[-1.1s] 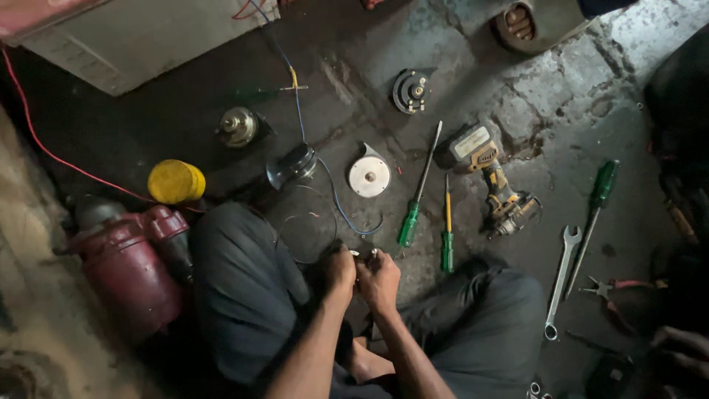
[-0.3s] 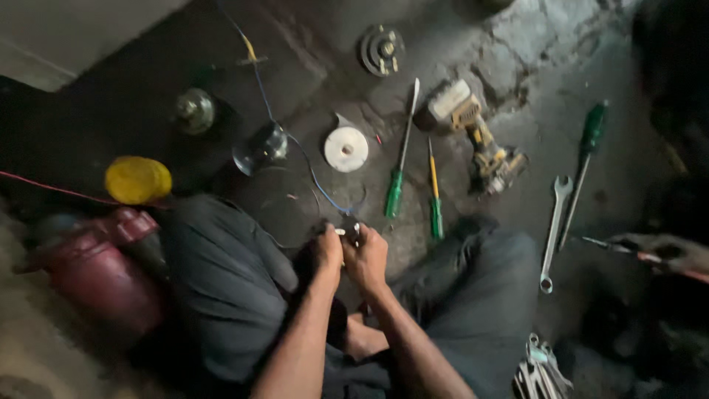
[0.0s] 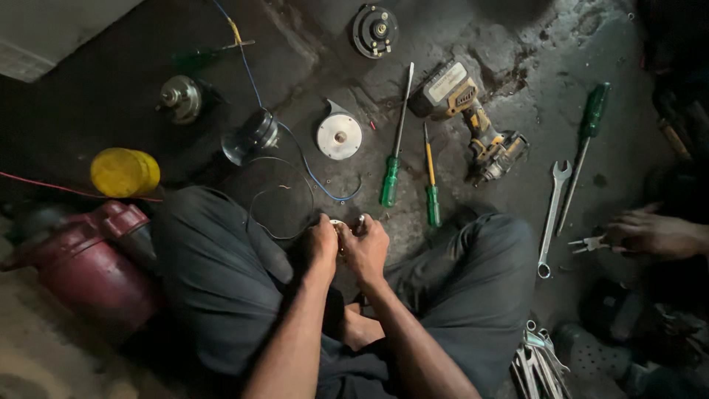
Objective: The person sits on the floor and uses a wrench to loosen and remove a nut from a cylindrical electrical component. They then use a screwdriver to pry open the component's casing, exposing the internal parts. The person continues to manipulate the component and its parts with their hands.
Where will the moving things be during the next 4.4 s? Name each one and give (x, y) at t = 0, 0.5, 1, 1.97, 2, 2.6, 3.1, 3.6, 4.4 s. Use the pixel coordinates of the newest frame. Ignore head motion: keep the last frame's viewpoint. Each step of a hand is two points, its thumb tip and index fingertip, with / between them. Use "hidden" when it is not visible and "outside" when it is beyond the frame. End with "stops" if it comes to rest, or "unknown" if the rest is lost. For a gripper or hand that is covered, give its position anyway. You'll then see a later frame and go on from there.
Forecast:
round metal electrical component: (338, 233) (339, 231) (338, 228) (341, 236) (341, 236) (337, 236) (355, 248) (331, 230) (328, 224)
small silver wrench: (360, 222) (361, 220) (353, 219) (377, 214) (377, 214) (364, 231) (371, 227) (384, 230) (384, 230)
yellow-shaft screwdriver with green handle: (431, 180) (431, 180) (431, 180) (431, 180) (431, 180) (431, 180) (431, 180) (431, 180) (390, 258)
left hand: (323, 214)/(333, 229) (323, 212)/(331, 225) (324, 211)/(334, 224) (324, 209)/(331, 221) (324, 210)/(332, 220) (317, 210)/(337, 218) (362, 268)/(367, 226) (342, 230)/(341, 229) (330, 218)/(335, 213)
right hand: (342, 225)/(358, 230) (342, 225)/(354, 228) (343, 224)/(347, 221) (360, 214)/(363, 214) (361, 213)/(364, 214) (352, 230)/(356, 231) (367, 230)/(362, 241) (382, 212)/(388, 209) (404, 272)/(410, 253)

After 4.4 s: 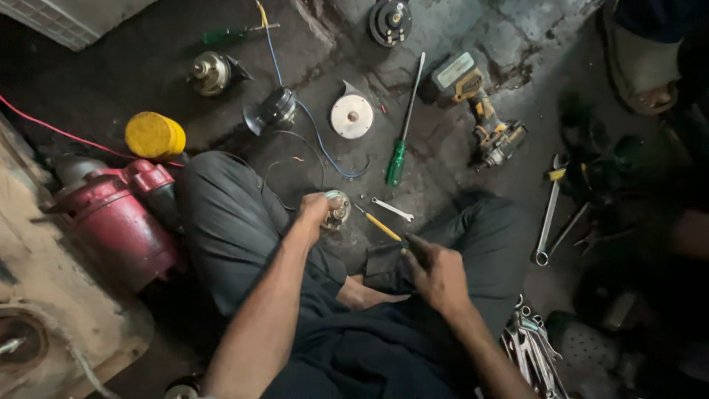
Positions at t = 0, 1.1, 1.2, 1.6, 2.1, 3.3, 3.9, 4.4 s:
round metal electrical component: (336, 208) (341, 210) (342, 210) (344, 210) (351, 212) (356, 209) stops
yellow-shaft screwdriver with green handle: (393, 235) (389, 234) (389, 232) (390, 228) (396, 211) stops
left hand: (338, 203)/(342, 199) (347, 201)/(349, 196) (348, 201)/(350, 198) (348, 202)/(352, 197) (353, 201)/(356, 198) stops
right hand: (406, 251)/(412, 235) (403, 250)/(407, 235) (402, 248)/(405, 234) (409, 247)/(406, 234) (421, 217)/(411, 212) (413, 224)/(414, 229) (415, 228)/(416, 226) (423, 217)/(428, 222)

